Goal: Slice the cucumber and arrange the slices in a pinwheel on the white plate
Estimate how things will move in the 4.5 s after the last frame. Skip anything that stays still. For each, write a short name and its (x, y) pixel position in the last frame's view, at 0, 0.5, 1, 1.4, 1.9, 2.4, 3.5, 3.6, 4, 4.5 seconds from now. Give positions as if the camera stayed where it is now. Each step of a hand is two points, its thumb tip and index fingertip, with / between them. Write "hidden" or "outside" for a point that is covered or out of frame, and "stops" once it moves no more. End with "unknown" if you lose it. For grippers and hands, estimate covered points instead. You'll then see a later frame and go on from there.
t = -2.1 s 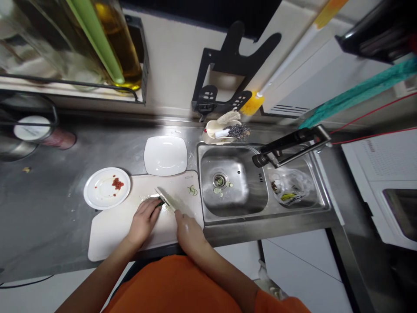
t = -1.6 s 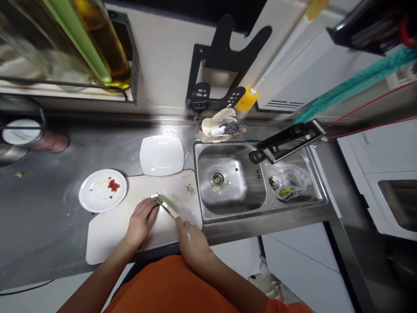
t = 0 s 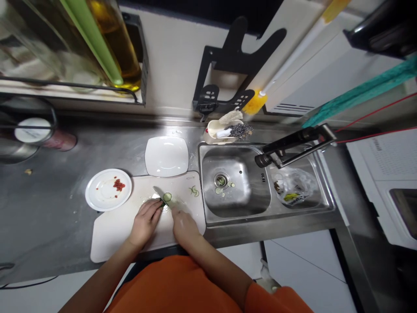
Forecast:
kitchen knife: (166, 198) (170, 205) (172, 210) (171, 208) (166, 201) (167, 198) (169, 206) (169, 206) (164, 199) (172, 199)
round cucumber slice: (167, 197) (167, 197) (167, 197) (167, 197) (167, 197) (167, 197) (167, 197) (167, 197) (167, 197) (176, 192)
right hand: (179, 217)/(173, 213) (189, 227)/(181, 221) (191, 232)/(182, 226) (189, 229)/(182, 225) (182, 220)/(176, 216) (182, 217)/(175, 212) (186, 227)/(180, 224) (185, 225)/(179, 223) (179, 216)/(173, 214) (188, 218)/(181, 214)

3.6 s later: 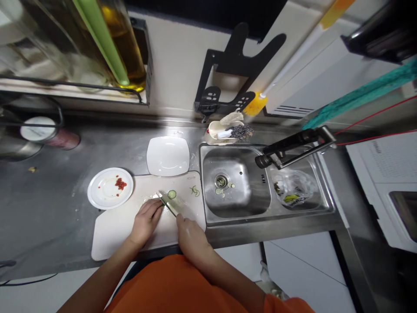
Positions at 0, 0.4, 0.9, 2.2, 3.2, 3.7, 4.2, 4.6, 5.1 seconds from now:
kitchen knife: (169, 205) (165, 199) (173, 198) (171, 207) (169, 199) (172, 209) (171, 208) (167, 203) (164, 198)
round cucumber slice: hidden (169, 197) (174, 194) (179, 194) stops
round cucumber slice: (172, 194) (172, 194) (176, 191) (180, 189) stops
right hand: (186, 224)/(180, 222) (179, 215)/(174, 214) (188, 218)/(182, 213) (188, 227)/(181, 226) (184, 219)/(179, 214) (189, 230)/(182, 227) (188, 229)/(181, 227) (184, 223)/(178, 221) (179, 217)/(173, 213)

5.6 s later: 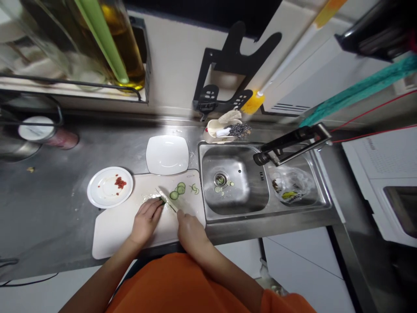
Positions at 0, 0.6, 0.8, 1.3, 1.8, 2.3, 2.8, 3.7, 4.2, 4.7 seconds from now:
long green cucumber: (160, 201) (160, 201) (159, 201) (160, 201) (161, 201) (159, 201) (159, 201) (159, 201) (152, 206) (109, 218)
left hand: (160, 208)/(163, 202) (161, 207)/(162, 203) (161, 207)/(163, 203) (161, 207)/(163, 202) (160, 208)/(164, 202) (160, 208)/(163, 203) (160, 207)/(162, 204) (160, 207)/(163, 202) (152, 216)/(156, 205) (110, 225)/(118, 214)
right hand: (187, 221)/(180, 218) (187, 225)/(181, 224) (186, 224)/(180, 223) (180, 216)/(174, 215) (180, 214)/(176, 211) (187, 225)/(181, 225) (187, 225)/(180, 225) (178, 215)/(173, 213) (179, 214)/(173, 210) (185, 220)/(179, 217)

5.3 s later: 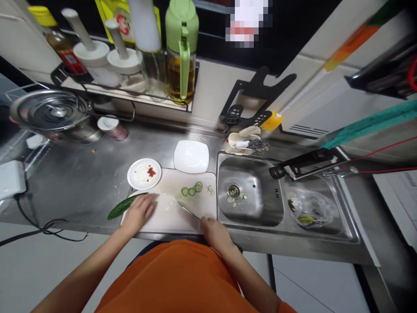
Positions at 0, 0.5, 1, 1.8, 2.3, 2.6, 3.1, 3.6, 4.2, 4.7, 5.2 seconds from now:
kitchen knife: (190, 211) (198, 211) (200, 211) (200, 211) (192, 211) (191, 208) (183, 205) (182, 205) (186, 210) (192, 211) (200, 214)
round cucumber slice: (184, 191) (184, 191) (185, 192) (185, 192) (175, 193) (174, 193) (175, 193) (174, 193) (175, 193) (165, 187) (164, 187)
left hand: (154, 205)/(157, 195) (181, 198)/(183, 191) (182, 195)/(182, 191) (184, 193)/(186, 190) (172, 192)/(173, 190) (172, 193)/(172, 189) (172, 195)/(173, 191) (172, 195)/(172, 192) (172, 193)/(172, 194) (161, 188)/(162, 185) (196, 221)/(199, 218)
right hand: (210, 225)/(204, 225) (214, 229)/(209, 228) (215, 229)/(210, 228) (214, 227)/(209, 227) (204, 224)/(200, 224) (203, 222)/(199, 219) (195, 220)/(190, 214) (194, 221)/(189, 216) (202, 228)/(196, 226) (206, 226)/(204, 223) (208, 222)/(204, 220)

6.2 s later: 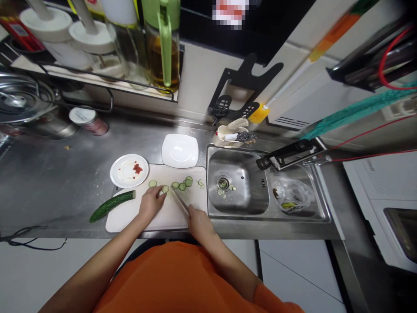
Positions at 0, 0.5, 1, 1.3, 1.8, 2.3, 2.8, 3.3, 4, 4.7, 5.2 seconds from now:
kitchen knife: (180, 202) (175, 200) (173, 199) (175, 203) (182, 210) (182, 208) (187, 209) (184, 205) (178, 200) (179, 203) (186, 211)
round cucumber slice: (165, 189) (166, 188) (165, 189) (166, 188) (160, 185) (155, 182) (153, 183) (153, 183) (153, 183) (153, 183) hidden
round cucumber slice: (175, 185) (175, 185) (175, 185) (175, 185) (175, 185) (175, 185) (176, 185) (169, 188) (168, 188) (168, 188) (157, 183)
left hand: (164, 192)/(164, 187) (163, 191)/(163, 187) (163, 192)/(163, 187) (163, 191)/(163, 188) (157, 186)/(157, 185) (155, 184)/(156, 179) (173, 186)/(174, 183) (165, 188)/(167, 186) (166, 191)/(166, 187) (166, 190)/(166, 187) (153, 184)/(153, 183)
right hand: (193, 216)/(189, 212) (188, 215)/(182, 211) (187, 215)/(181, 212) (188, 217)/(182, 214) (198, 225)/(191, 223) (199, 225)/(192, 222) (203, 226)/(196, 223) (201, 222)/(194, 218) (192, 214)/(186, 212) (192, 217)/(186, 215) (202, 227)/(195, 223)

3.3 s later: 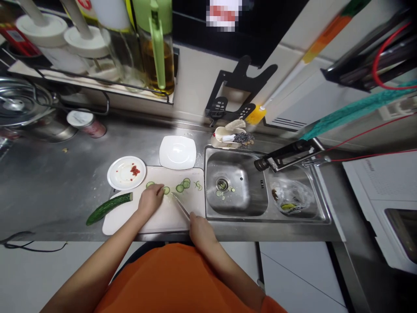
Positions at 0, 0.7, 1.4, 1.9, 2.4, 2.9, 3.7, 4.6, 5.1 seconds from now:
kitchen knife: (182, 207) (175, 202) (176, 205) (184, 213) (184, 213) (185, 214) (184, 213) (174, 201) (173, 200)
round cucumber slice: (166, 190) (166, 190) (166, 190) (154, 184) (153, 185) stops
round cucumber slice: (179, 188) (179, 188) (179, 188) (179, 188) (179, 188) (180, 188) (171, 189) (166, 190) (166, 190)
left hand: (163, 190)/(164, 187) (164, 193)/(164, 189) (164, 192)/(164, 189) (151, 185)/(150, 185) (154, 185)/(155, 182) (178, 189)/(182, 184) (168, 188)/(170, 188) (164, 192)/(165, 188) (164, 192)/(165, 188)
right hand: (198, 224)/(191, 220) (189, 216)/(184, 214) (190, 219)/(184, 217) (199, 229)/(192, 225) (199, 230)/(192, 226) (200, 230)/(193, 227) (200, 230)/(193, 226) (186, 216)/(182, 212) (185, 216)/(180, 212)

